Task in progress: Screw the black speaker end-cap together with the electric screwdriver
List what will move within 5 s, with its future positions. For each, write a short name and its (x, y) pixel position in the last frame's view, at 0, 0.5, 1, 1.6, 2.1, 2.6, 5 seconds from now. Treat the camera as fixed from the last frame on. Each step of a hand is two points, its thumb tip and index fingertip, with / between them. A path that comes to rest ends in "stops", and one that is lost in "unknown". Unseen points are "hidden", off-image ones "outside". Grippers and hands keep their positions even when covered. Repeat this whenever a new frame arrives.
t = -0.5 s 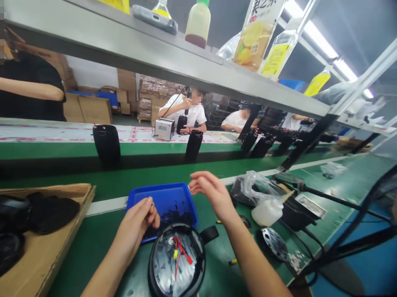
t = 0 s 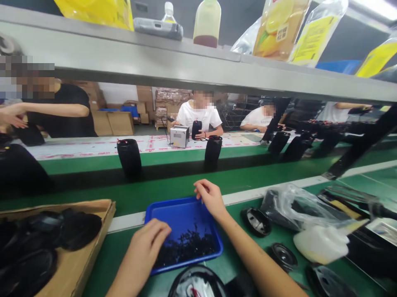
left hand: (168, 229)/(170, 236) (168, 238)/(173, 243) (166, 224)/(169, 228) (161, 255)/(154, 247) (146, 218)/(147, 218) (145, 219)/(146, 217) (163, 232)/(163, 239)
right hand: (194, 183)/(193, 187) (191, 188)/(193, 194) (191, 192)/(193, 195) (189, 192)/(192, 195) (189, 193)/(192, 196) (188, 194)/(191, 197) (187, 196)/(190, 199)

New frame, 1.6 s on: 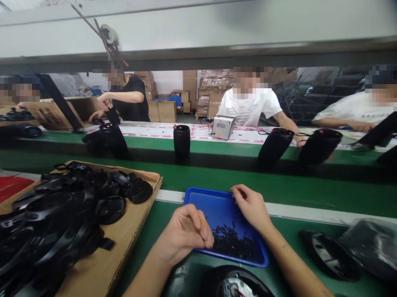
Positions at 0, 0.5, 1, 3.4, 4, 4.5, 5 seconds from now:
left hand: (205, 242)/(197, 230) (190, 200)/(191, 201) (189, 201)/(189, 199) (202, 219)/(202, 224) (201, 222)/(200, 218) (191, 231)/(196, 236) (199, 216)/(198, 218)

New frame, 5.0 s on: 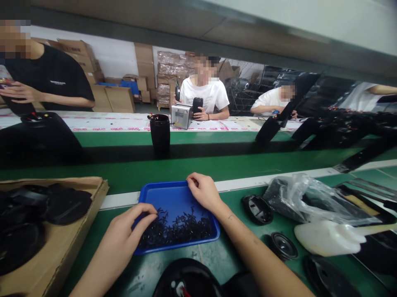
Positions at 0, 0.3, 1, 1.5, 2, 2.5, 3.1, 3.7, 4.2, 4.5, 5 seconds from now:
black electric screwdriver: hidden hidden hidden hidden hidden hidden hidden hidden outside (378, 242) (319, 239)
small black screw: hidden (151, 208) (147, 208) (156, 213) (153, 209) (145, 206) (142, 208) (134, 202) hidden hidden hidden
left hand: (154, 214)/(154, 216) (150, 207)/(147, 207) (147, 208)/(148, 202) (157, 213)/(153, 211) (154, 210)/(152, 206) (144, 206)/(146, 202) (141, 206)/(143, 204) (139, 205)/(138, 201) unknown
right hand: (185, 180)/(188, 182) (185, 180)/(188, 182) (185, 180)/(188, 182) (185, 180)/(188, 182) (185, 180)/(188, 182) (184, 180)/(188, 183) (185, 180)/(188, 183) (184, 180)/(188, 183) (186, 199)/(179, 199) outside (308, 271)/(300, 248)

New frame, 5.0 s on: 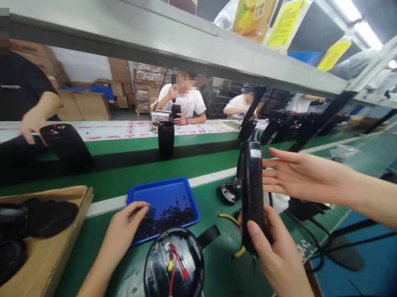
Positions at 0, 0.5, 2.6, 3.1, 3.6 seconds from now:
black electric screwdriver: (253, 196) (279, 126) (275, 237) (269, 225) (264, 213)
black speaker with end-cap and wires: (174, 264) (174, 264) (179, 266) (179, 273) (182, 273)
left hand: (149, 206)/(149, 205) (145, 206)/(147, 212) (168, 234)/(180, 218) (173, 251)/(185, 223) outside/(187, 226)
right hand: (247, 215)/(245, 206) (240, 154)/(242, 122) unknown

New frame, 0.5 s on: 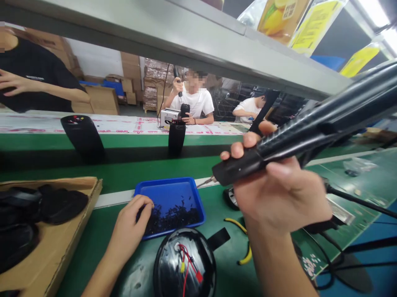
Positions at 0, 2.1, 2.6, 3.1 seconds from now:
black electric screwdriver: (310, 132) (304, 252) (299, 238) (293, 224)
black speaker with end-cap and wires: (185, 264) (187, 268) (187, 275) (190, 276)
left hand: (153, 203)/(154, 209) (178, 234)/(190, 219) (184, 252)/(195, 225) outside/(198, 228)

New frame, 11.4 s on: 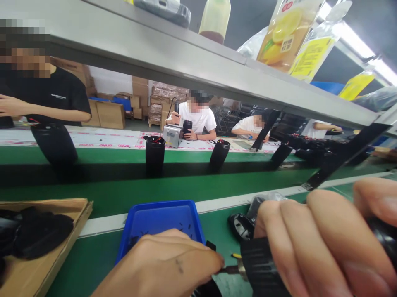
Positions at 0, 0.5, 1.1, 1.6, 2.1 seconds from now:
black speaker with end-cap and wires: (208, 287) (208, 287) outside stops

